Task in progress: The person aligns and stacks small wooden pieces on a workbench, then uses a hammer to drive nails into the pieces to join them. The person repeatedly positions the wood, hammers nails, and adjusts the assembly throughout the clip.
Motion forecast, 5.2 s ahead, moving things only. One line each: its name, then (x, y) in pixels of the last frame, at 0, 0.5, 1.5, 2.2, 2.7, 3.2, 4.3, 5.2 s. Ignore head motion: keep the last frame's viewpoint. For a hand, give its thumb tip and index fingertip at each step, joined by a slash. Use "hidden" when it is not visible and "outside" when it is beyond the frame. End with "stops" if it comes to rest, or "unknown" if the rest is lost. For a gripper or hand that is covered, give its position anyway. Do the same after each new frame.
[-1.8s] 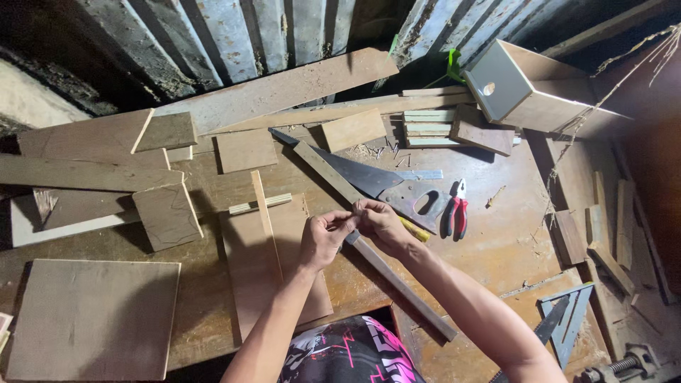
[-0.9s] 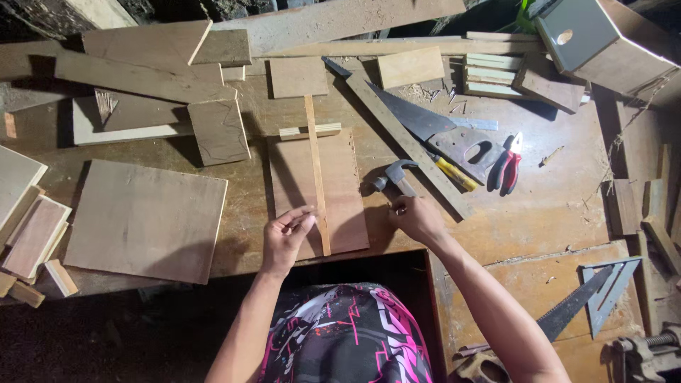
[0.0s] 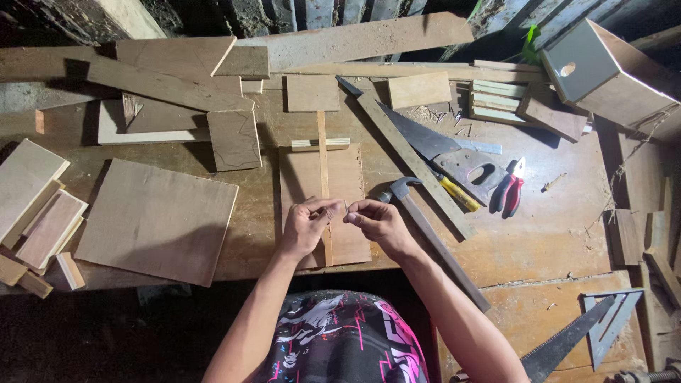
claw hammer with dark handle: (428, 229) (428, 229) (428, 229) (428, 229) (428, 229) (428, 229) (422, 225) (351, 158)
small metal nail: (345, 209) (321, 155) (319, 133) (308, 128) (315, 129) (319, 134) stops
left hand: (338, 209)/(338, 206) (321, 161)/(322, 159) (318, 136)/(317, 132) (309, 128)/(310, 124) (317, 133)/(317, 129) (321, 137)/(321, 134) (321, 139)/(321, 132) (317, 141)/(319, 135)
right hand: (352, 216)/(348, 213) (384, 210)/(395, 200) (363, 218)/(381, 206) (322, 215)/(330, 176) (319, 213)/(330, 176) (317, 212)/(329, 175) (416, 233)/(435, 220) (350, 161)/(361, 150)

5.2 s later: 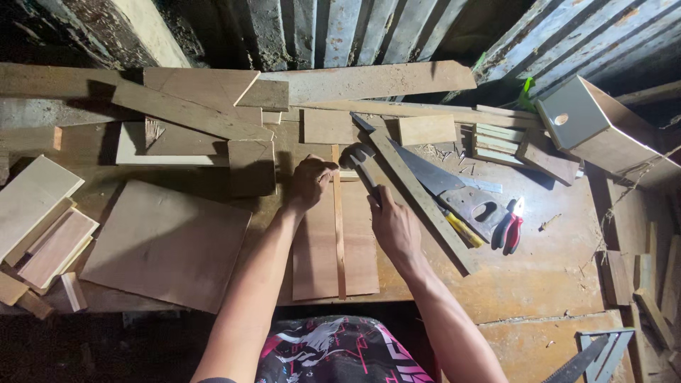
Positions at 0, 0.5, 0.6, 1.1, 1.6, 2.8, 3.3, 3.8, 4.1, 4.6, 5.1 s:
claw hammer with dark handle: (376, 195) (372, 195) (373, 195) (372, 194) (373, 193) (377, 193) (374, 190) (383, 186) (385, 190) (383, 189) (390, 189)
left hand: (332, 172)/(334, 167) (331, 172)/(335, 165) (326, 169)/(325, 166) (351, 246)/(346, 259) (342, 248)/(349, 260) (341, 244)/(348, 259) stops
right hand: (369, 196)/(379, 185) (366, 201)/(375, 190) (367, 200)/(375, 188) (366, 200)/(375, 190) (369, 198)/(377, 185) (373, 194)/(381, 201) (370, 193)/(381, 198) (377, 191)/(387, 195) (377, 197)/(387, 198) (374, 192)/(386, 193) (379, 194)/(391, 194)

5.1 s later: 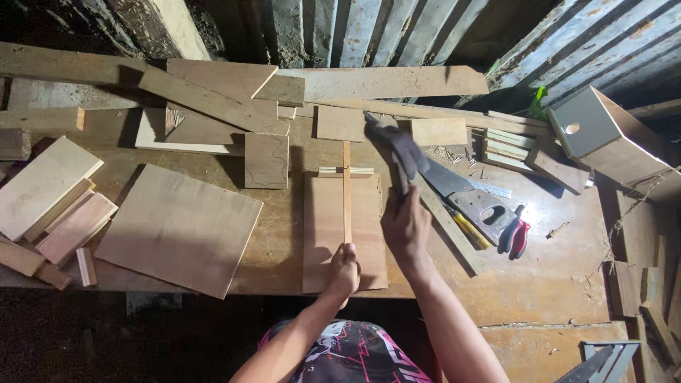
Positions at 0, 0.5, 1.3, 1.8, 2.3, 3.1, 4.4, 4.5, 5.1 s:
claw hammer with dark handle: (402, 183) (412, 175) (404, 173) (387, 182) (376, 198) (431, 238) (426, 256) stops
long thin wooden strip: (347, 215) (348, 215) (346, 216) (346, 213) (348, 209) (352, 203) stops
small metal nail: hidden hidden (292, 229) (292, 229) (295, 227) (300, 223) (347, 263) (349, 267) (351, 269)
left hand: (351, 242)/(357, 252) (351, 246)/(359, 253) (348, 245)/(354, 251) (347, 244)/(351, 248) (352, 238)/(354, 253) (302, 223)/(297, 224) (347, 265)/(348, 261) (348, 268)/(349, 263) (345, 272)/(349, 268)
right hand: (390, 189)/(402, 190) (403, 185)/(423, 180) (396, 178)/(407, 185) (381, 189)/(391, 192) (373, 205)/(382, 207) (426, 243)/(436, 241) (353, 270)/(359, 252) stops

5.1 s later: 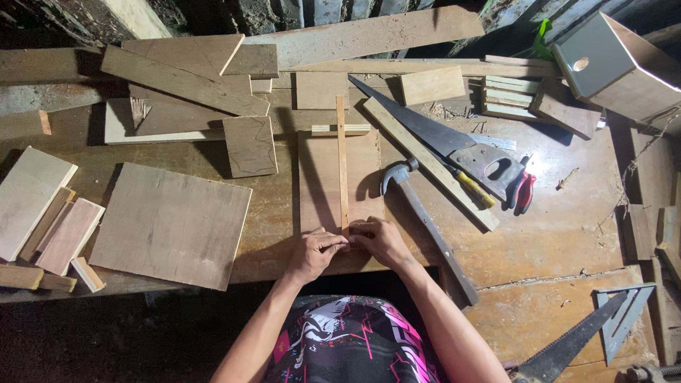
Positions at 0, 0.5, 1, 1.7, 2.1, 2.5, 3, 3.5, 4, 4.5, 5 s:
claw hammer with dark handle: (425, 219) (425, 219) (425, 219) (425, 219) (425, 219) (425, 219) (421, 213) (419, 226) (404, 270) stops
right hand: (351, 239)/(353, 225) (351, 239)/(361, 225) (351, 240)/(360, 225) (348, 232)/(353, 227) (349, 232)/(354, 226) (348, 231)/(352, 226) (408, 206)/(427, 194) (408, 229)/(417, 228) (392, 269)/(401, 264) (388, 274)/(395, 266) (387, 272)/(398, 267)

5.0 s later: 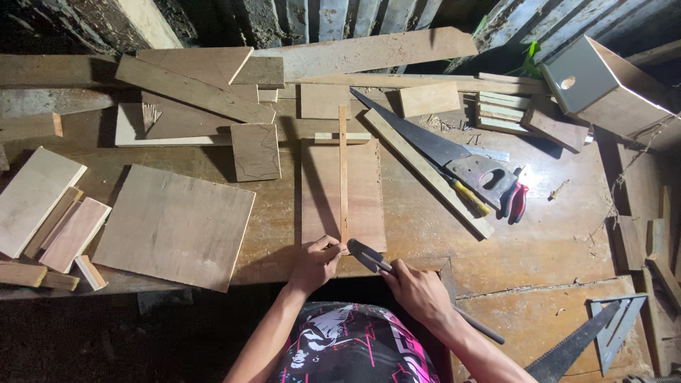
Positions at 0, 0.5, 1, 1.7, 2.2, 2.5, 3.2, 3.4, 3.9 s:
claw hammer with dark handle: (399, 277) (398, 278) (390, 282) (386, 278) (380, 286) stops
left hand: (342, 251)/(345, 248) (344, 253)/(345, 250) (345, 254)/(340, 254) (347, 253)/(342, 254) (345, 254)/(340, 256) (345, 253)/(343, 255) (344, 258)/(344, 250) (340, 259)/(343, 256) (324, 246)/(350, 232)
right hand: (387, 276)/(398, 271) (387, 274)/(396, 270) (381, 281)/(392, 280) (376, 280)/(384, 268) (374, 288)/(379, 281) (374, 290)/(381, 281) (375, 285)/(384, 280) (375, 291)/(383, 286) (376, 294)/(385, 289)

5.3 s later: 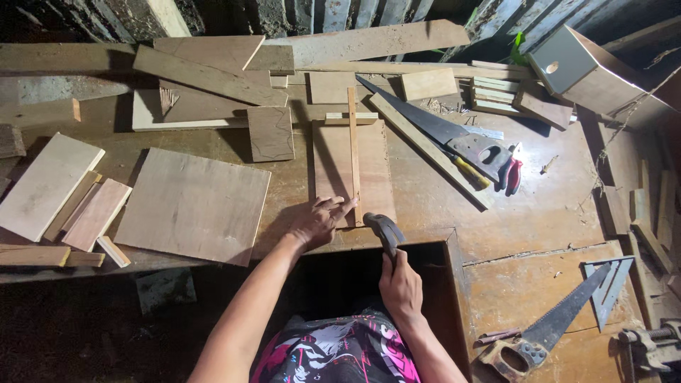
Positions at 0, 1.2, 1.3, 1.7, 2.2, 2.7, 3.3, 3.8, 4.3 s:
claw hammer with dark handle: (392, 253) (397, 243) (400, 240) (400, 244) (383, 249) (382, 248) (417, 251) (441, 215) (449, 204)
long thin wooden strip: (355, 156) (353, 155) (356, 153) (356, 153) (353, 156) (350, 152) (351, 153) (363, 141) (349, 106)
plywood panel with upright end piece: (353, 173) (353, 173) (353, 173) (353, 173) (353, 173) (353, 173) (352, 168) (373, 157) (379, 124)
left hand: (331, 220)/(354, 199) (330, 222)/(353, 197) (327, 227)/(353, 199) (328, 225)/(352, 198) (333, 215)/(354, 195) (333, 213)/(352, 194) (357, 164)/(331, 150) (375, 132)/(367, 143) (373, 108)/(377, 113)
right hand: (385, 258)/(392, 256) (391, 247)/(398, 248) (391, 245)/(399, 245) (389, 249)/(398, 247) (379, 247)/(389, 245) (377, 254)/(386, 256) (411, 253)/(416, 255) (437, 218)/(442, 218) (444, 200)/(447, 201)

